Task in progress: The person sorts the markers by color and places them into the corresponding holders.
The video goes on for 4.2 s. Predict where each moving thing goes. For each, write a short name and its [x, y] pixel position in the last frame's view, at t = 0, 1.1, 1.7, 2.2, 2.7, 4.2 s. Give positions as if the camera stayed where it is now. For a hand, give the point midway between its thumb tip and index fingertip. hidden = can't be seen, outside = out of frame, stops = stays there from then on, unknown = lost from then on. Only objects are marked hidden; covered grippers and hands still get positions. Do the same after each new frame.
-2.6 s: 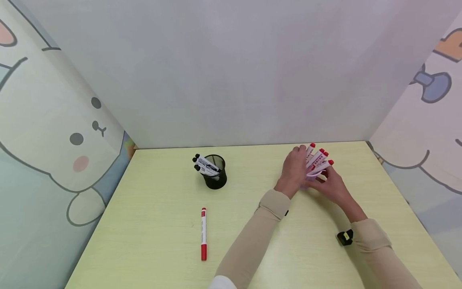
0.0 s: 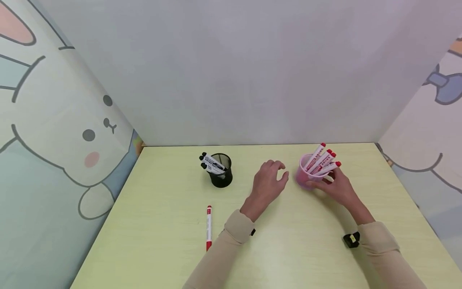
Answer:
left hand: [288, 172] [264, 186] [247, 193] [232, 200] [221, 207] [209, 222]

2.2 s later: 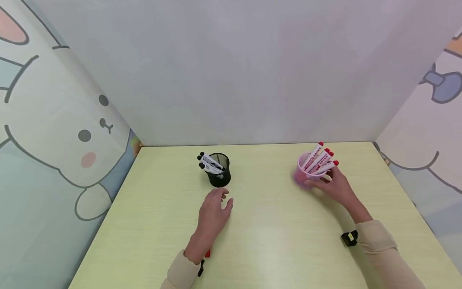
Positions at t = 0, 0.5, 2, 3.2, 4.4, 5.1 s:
white marker with red cap: [208, 252] [208, 252] [208, 231] [214, 218] [234, 194] [245, 182]
left hand: [230, 200] [220, 207] [208, 222] [212, 210] [233, 187] [246, 177]

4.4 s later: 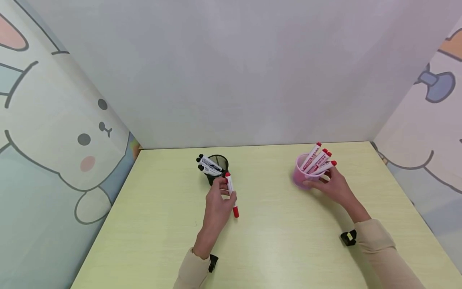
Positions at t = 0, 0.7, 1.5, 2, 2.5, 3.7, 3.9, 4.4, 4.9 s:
white marker with red cap: [232, 195] [244, 183] [258, 173] [269, 167] [280, 162] [308, 154] [310, 156] [314, 162] [314, 163]
left hand: [232, 189] [245, 178] [259, 169] [271, 163] [284, 158] [316, 150] [317, 152] [319, 158] [318, 160]

